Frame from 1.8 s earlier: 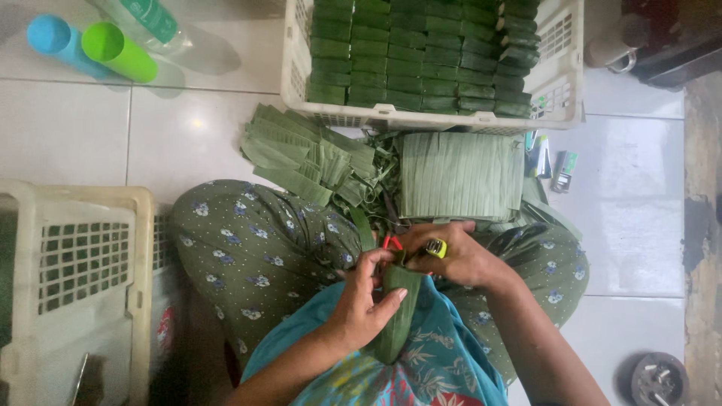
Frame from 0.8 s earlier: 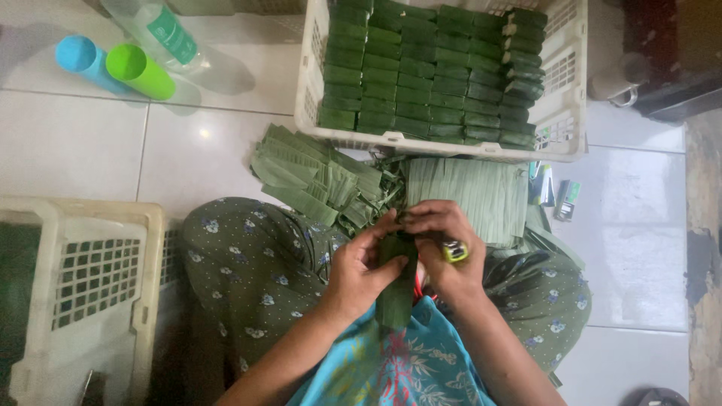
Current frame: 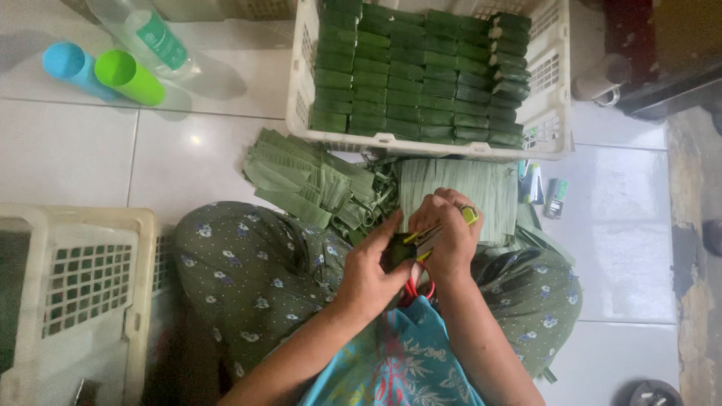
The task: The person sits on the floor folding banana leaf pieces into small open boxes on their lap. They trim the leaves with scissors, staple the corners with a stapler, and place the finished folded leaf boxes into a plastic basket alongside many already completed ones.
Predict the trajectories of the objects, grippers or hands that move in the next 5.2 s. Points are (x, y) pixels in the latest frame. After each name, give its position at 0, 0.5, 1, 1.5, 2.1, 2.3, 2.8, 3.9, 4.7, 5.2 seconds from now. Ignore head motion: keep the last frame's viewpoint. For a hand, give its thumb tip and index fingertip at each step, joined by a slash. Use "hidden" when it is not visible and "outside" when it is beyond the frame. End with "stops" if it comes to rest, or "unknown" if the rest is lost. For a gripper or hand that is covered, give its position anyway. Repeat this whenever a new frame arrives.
yellow-green stapler: (442, 229) (432, 262) (416, 217) (434, 236) (396, 240) (403, 272) (430, 292) (464, 267) (427, 266) (416, 294)
red-handled scissors: (417, 282) (417, 282) (417, 282) (417, 282) (417, 282) (417, 282) (417, 282) (417, 282) (412, 274) (404, 303)
folded banana leaf packet: (398, 257) (386, 234) (384, 260) (390, 278) (378, 264) (379, 270) (393, 278) (413, 277) (349, 265) (354, 296)
left hand: (410, 261)/(397, 214) (368, 237)/(348, 217) (370, 240)/(382, 230) (376, 246)/(399, 246) (348, 220)/(372, 221) (347, 235)/(367, 235) (394, 254)/(402, 244) (405, 253)/(420, 254) (336, 240)/(358, 238) (370, 267)/(374, 266)
right hand: (439, 200)/(438, 219) (414, 241)/(417, 244) (392, 233)/(391, 220) (410, 244)/(408, 234) (379, 251)/(381, 228) (390, 277)/(375, 245) (418, 290)/(398, 241) (448, 243)/(440, 259) (414, 273)/(417, 257) (393, 323)/(408, 283)

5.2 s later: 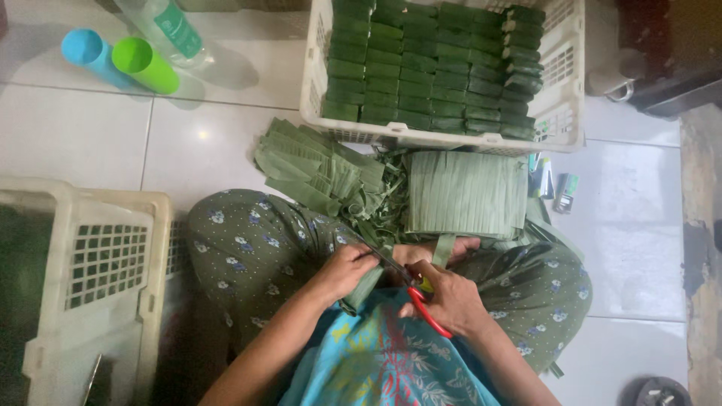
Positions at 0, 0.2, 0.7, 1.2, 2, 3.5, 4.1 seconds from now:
yellow-green stapler: (424, 285) (428, 291) (421, 291) (429, 275) (370, 224) (402, 207) (355, 85)
red-handled scissors: (413, 293) (416, 294) (423, 287) (416, 273) stops
folded banana leaf packet: (361, 288) (358, 287) (367, 249) (338, 244) hidden hidden hidden
small banana leaf strip: hidden hidden hidden (298, 161) (314, 161) (363, 208) (366, 185)
left hand: (378, 259)/(381, 258) (375, 260)/(381, 266) (377, 264)/(358, 236) (346, 251)/(321, 223) (314, 176)/(310, 149) (361, 194)/(366, 184) (351, 164)/(358, 151)
right hand: (400, 313)/(416, 275) (406, 300)/(419, 281) (413, 308)/(416, 289) (406, 280)/(419, 268) (364, 224)/(359, 213) (386, 208)/(392, 194) (353, 98)/(354, 73)

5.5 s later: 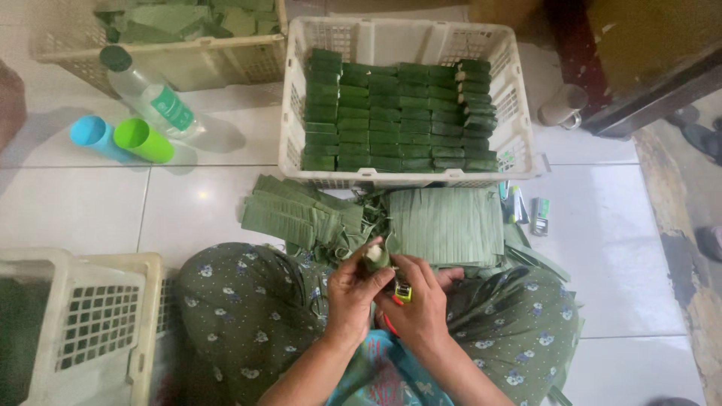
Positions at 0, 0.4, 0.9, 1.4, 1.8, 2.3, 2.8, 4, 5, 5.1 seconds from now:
yellow-green stapler: (402, 293) (431, 282) (465, 286) (402, 268) (372, 279) (376, 289) (401, 293) (435, 295) (425, 269) (410, 278)
small banana leaf strip: (377, 261) (402, 266) (453, 256) hidden hidden hidden hidden hidden hidden hidden
small leaf-wrapped roll: (375, 255) (402, 263) (455, 253) hidden hidden hidden hidden hidden hidden hidden
large banana leaf wrapper: (444, 226) (444, 226) (431, 226) (369, 245) (338, 250) (340, 254) (373, 254) (391, 323) (381, 310) (374, 305)
left hand: (387, 273)/(377, 243) (409, 268)/(391, 237) (404, 220)/(390, 210) (344, 251)/(346, 239) (340, 266)/(337, 245) (348, 268)/(332, 246) (364, 275)/(372, 260) (398, 321)/(396, 288) (383, 301)/(368, 265) (376, 292)/(360, 257)
right hand: (383, 289)/(397, 258) (403, 283)/(417, 264) (456, 261)/(459, 259) (370, 268)/(382, 256) (347, 275)/(354, 257) (359, 280)/(371, 263) (371, 291)/(386, 264) (412, 289)/(411, 290) (396, 272)/(394, 268) (388, 281)/(387, 268)

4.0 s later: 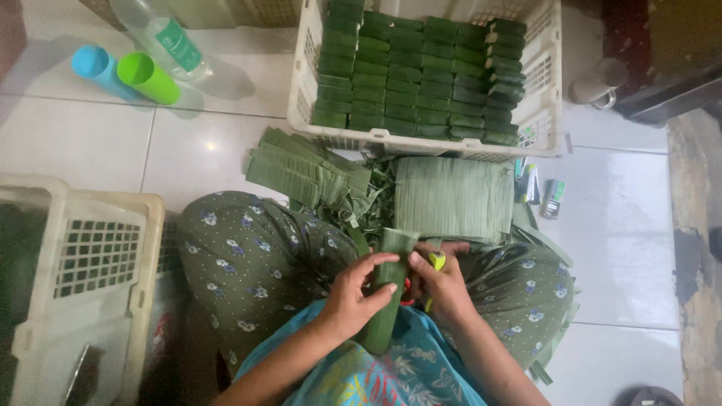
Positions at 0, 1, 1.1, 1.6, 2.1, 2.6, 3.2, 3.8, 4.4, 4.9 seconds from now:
yellow-green stapler: (434, 266) (428, 239) (411, 247) (405, 238) (428, 217) (425, 214) (416, 227) (401, 205) (390, 221) (400, 264)
large banana leaf wrapper: (387, 289) (379, 275) (372, 269) (362, 255) (370, 244) (377, 226) (359, 221) (370, 245) stops
left hand: (394, 287)/(396, 255) (382, 267)/(370, 230) (376, 257)/(363, 221) (380, 241)/(376, 202) (386, 226)/(383, 201) (387, 227)/(384, 196) (340, 213)/(328, 194) (353, 211)/(375, 213) (347, 202)/(370, 204) (366, 211)/(377, 208)
right hand: (412, 258)/(411, 259) (398, 239)/(396, 236) (388, 247)/(390, 235) (382, 229)/(383, 218) (452, 202)/(418, 199) (444, 194)/(417, 202) (388, 226)/(382, 219) (379, 218)/(377, 205) (374, 227)/(370, 202) (377, 262)/(369, 227)

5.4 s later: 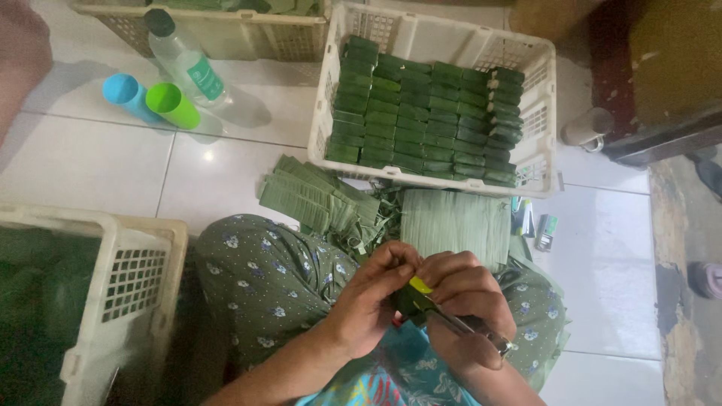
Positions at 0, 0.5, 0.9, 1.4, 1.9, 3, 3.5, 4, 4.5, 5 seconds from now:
yellow-green stapler: (457, 318) (449, 281) (438, 290) (430, 297) (404, 287) (317, 107) (294, 38) (394, 131) (394, 220) (395, 286)
red-handled scissors: hidden hidden (399, 299) (417, 300) (398, 298) (303, 88) (282, 21) (371, 103) (392, 296) (382, 295)
large banana leaf wrapper: (411, 300) (406, 300) (354, 243) (333, 254) (346, 285) (291, 236) (307, 223) (293, 230) (299, 217) (345, 223)
left hand: (405, 267)/(415, 264) (399, 262)/(413, 262) (319, 220)/(356, 218) (327, 242)/(342, 232) (361, 257)/(367, 260) (287, 215)/(311, 212) (264, 170)/(281, 158) (282, 210)/(305, 193) (288, 210)/(307, 204) (337, 227)/(334, 206)
right hand: (496, 368)/(447, 305) (431, 249)/(429, 267) (399, 293)/(414, 276) (413, 308)/(417, 286) (381, 319)/(401, 278) (284, 74)/(291, 84) (258, 21)/(269, 27) (372, 122)/(362, 112) (389, 309)/(408, 299) (390, 292)/(402, 288)

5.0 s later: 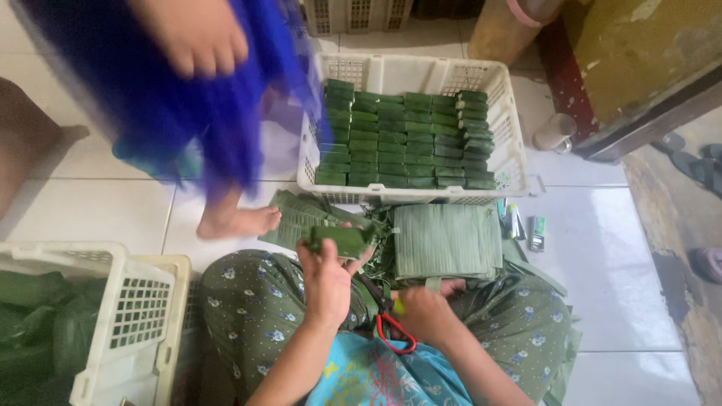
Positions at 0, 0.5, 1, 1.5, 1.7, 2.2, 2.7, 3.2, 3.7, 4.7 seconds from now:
yellow-green stapler: (398, 306) (432, 313) (393, 304) (419, 292) (435, 293) (415, 309) (408, 269) (371, 222) (406, 266) (419, 288)
red-handled scissors: (387, 316) (411, 313) (386, 305) (407, 290) (423, 294) (401, 301) (407, 314) stops
large banana leaf wrapper: (338, 240) (301, 252) (329, 280) (282, 266) hidden hidden hidden hidden hidden hidden
flat banana leaf piece: hidden hidden hidden hidden hidden (315, 222) (318, 223) (325, 225) (342, 241) (369, 269)
left hand: (331, 245)/(327, 226) (316, 260)/(300, 239) (345, 288)/(336, 263) (298, 272)/(287, 244) outside/(66, 295) (316, 227)/(319, 221) (313, 232)/(306, 219) (315, 233)/(309, 217) (341, 235)/(348, 229) (357, 256)/(374, 243)
right hand: (394, 312)/(406, 307) (417, 331)/(417, 312) (378, 329)/(391, 304) (402, 302)/(403, 292) (417, 295)/(432, 281) (402, 306)/(422, 305) (395, 265)/(399, 257) (364, 219)/(365, 202) (382, 253)/(386, 249) (390, 280)/(392, 267)

